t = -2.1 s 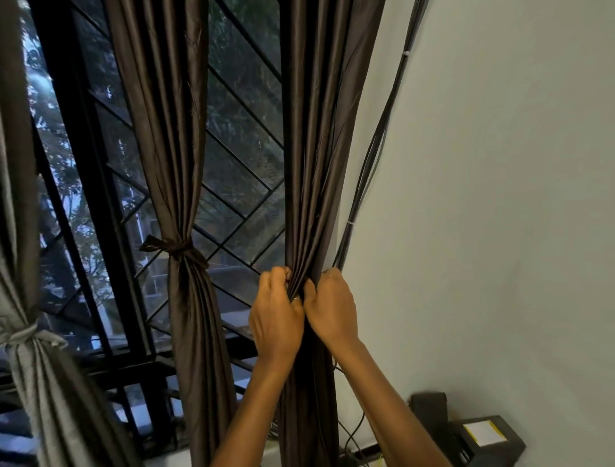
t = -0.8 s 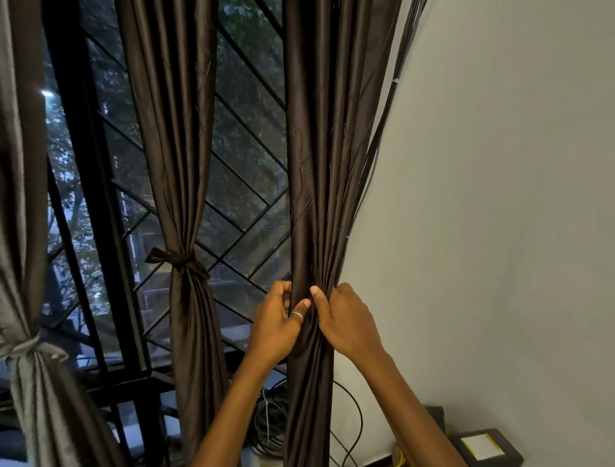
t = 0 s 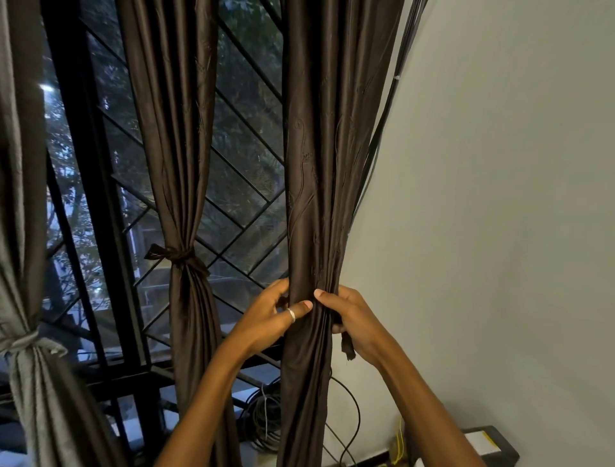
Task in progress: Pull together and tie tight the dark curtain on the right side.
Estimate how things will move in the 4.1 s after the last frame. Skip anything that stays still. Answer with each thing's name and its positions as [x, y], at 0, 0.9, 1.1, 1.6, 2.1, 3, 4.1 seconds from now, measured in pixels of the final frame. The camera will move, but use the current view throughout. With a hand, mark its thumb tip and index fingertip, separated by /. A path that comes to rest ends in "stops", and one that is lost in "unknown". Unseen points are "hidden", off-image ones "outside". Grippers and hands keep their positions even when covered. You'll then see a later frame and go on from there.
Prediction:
dark brown fabric tie strap: [348, 344] hidden hidden [313, 310] [317, 303] [321, 317] [325, 289]
left hand: [310, 300]/[313, 281] [308, 295]/[281, 308] [301, 286]/[285, 315] [310, 297]/[309, 296] [313, 286]/[324, 300] [321, 295]/[324, 304] [317, 310]/[319, 290]
right hand: [318, 289]/[307, 289] [314, 283]/[325, 294] [323, 284]/[327, 291] [332, 299]/[318, 287] [315, 317]/[318, 287] [318, 325]/[311, 319] [320, 275]/[332, 273]

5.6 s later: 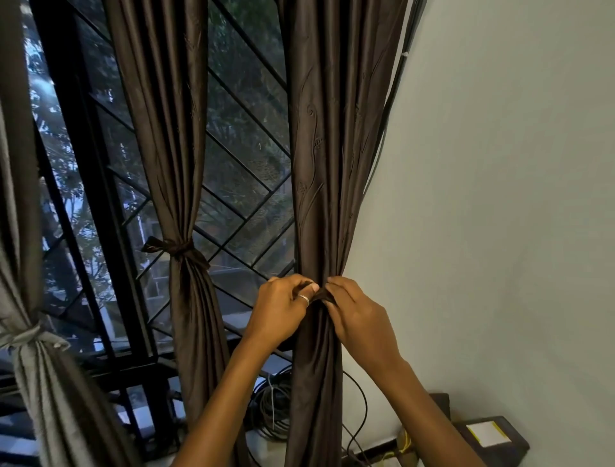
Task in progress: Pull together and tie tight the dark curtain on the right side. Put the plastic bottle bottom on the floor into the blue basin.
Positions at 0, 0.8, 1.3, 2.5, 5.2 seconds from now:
dark brown curtain: [322, 250] [318, 250] [315, 248] outside outside
dark brown fabric tie strap: [321, 294] [317, 293] [315, 289] [301, 259] hidden
left hand: [315, 284]/[317, 287] [293, 294]/[292, 291] [295, 295]/[293, 291] outside outside
right hand: [329, 298]/[328, 285] [351, 296]/[356, 304] [345, 298]/[348, 302] outside outside

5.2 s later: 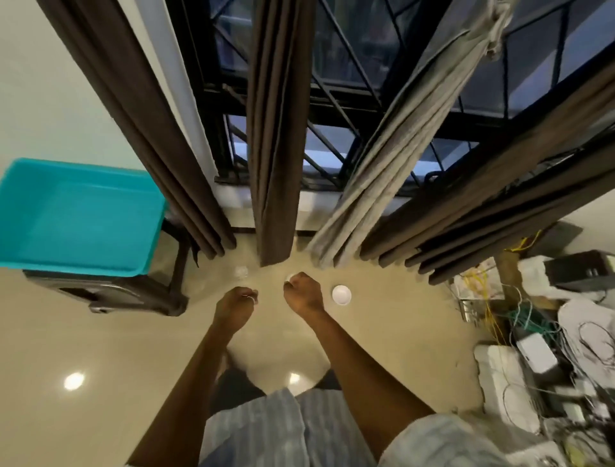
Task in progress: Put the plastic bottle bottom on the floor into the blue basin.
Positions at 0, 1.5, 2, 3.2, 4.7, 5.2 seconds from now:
clear plastic bottle bottom: [241, 272] [241, 272] [241, 272] [247, 277] [121, 248] [101, 238]
left hand: [248, 304]/[255, 298] [224, 286]/[222, 284] [234, 280]/[231, 278] [240, 278]/[241, 273] [96, 242]/[107, 240] [78, 232]/[85, 230]
right hand: [288, 284]/[292, 287] [243, 285]/[249, 283] [252, 282]/[255, 281] [251, 279]/[250, 280] [118, 251]/[134, 250] [103, 238]/[112, 241]

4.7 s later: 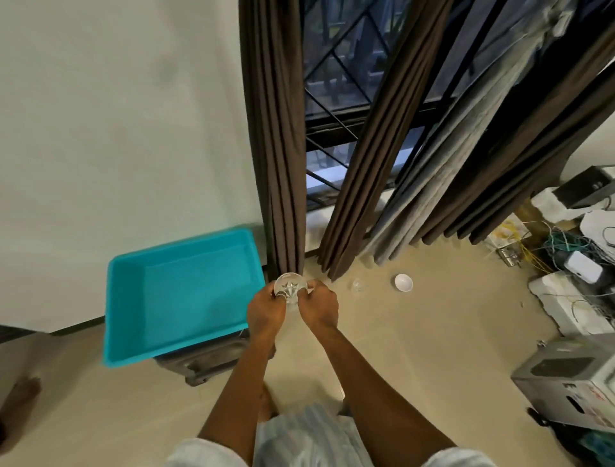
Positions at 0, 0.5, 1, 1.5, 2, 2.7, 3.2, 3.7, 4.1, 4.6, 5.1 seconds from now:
clear plastic bottle bottom: [290, 288] [271, 286] [239, 285] [170, 278] [160, 270] [166, 275] stops
left hand: [278, 289]/[277, 286] [259, 285]/[256, 284] [226, 284]/[226, 283] [156, 284]/[163, 280] [152, 274]/[157, 267] [156, 283]/[159, 273] [157, 286]/[149, 287] [206, 309]/[200, 307] [295, 318]/[290, 314] [363, 301]/[353, 298] [397, 260]/[391, 261]
right hand: [304, 287]/[307, 284] [285, 282]/[285, 284] [243, 284]/[249, 282] [171, 281]/[182, 278] [159, 277]/[159, 272] [163, 278]/[168, 272] [172, 281]/[184, 274] [218, 291]/[225, 290] [308, 307]/[308, 306] [378, 310]/[371, 308] [410, 268]/[403, 267]

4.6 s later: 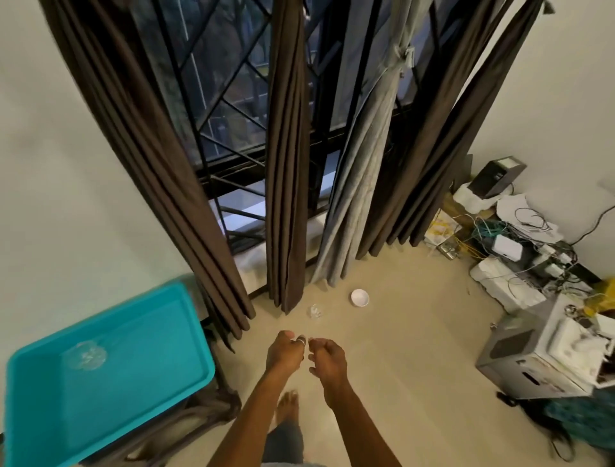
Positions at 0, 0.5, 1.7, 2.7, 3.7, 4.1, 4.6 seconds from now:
clear plastic bottle bottom: [315, 312] [315, 312] [315, 312] [315, 312] [319, 310] [334, 301] [358, 271]
left hand: [300, 337]/[293, 335] [330, 284]/[326, 286] [354, 295]/[353, 298] [324, 317]/[320, 320] [318, 310]/[314, 310] [332, 303]/[329, 304] [358, 272]/[355, 270]
right hand: [315, 343]/[308, 343] [341, 290]/[335, 291] [373, 281]/[369, 283] [334, 310]/[333, 311] [324, 308]/[324, 309] [341, 297]/[340, 302] [371, 265]/[367, 268]

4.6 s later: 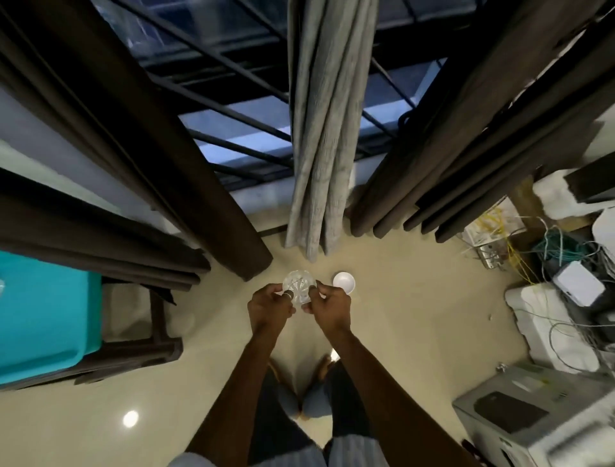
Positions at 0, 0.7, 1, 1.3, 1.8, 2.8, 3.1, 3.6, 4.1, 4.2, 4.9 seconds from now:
clear plastic bottle bottom: [299, 286] [270, 356] [163, 394] [49, 419] [30, 368] outside outside outside [1, 273] [4, 272] [11, 274]
left hand: [287, 294]/[286, 289] [258, 343]/[264, 334] [182, 374]/[188, 369] [94, 387]/[97, 383] [56, 360]/[65, 353] outside outside outside outside/[13, 276] [1, 290]/[14, 277] outside/[12, 304]
right hand: [312, 288]/[308, 287] [285, 334]/[288, 324] [207, 371]/[209, 358] [121, 393]/[128, 379] [102, 353]/[112, 339] outside outside outside/[9, 277] [3, 280]/[25, 273] [4, 280]/[27, 271] [13, 303]/[48, 292]

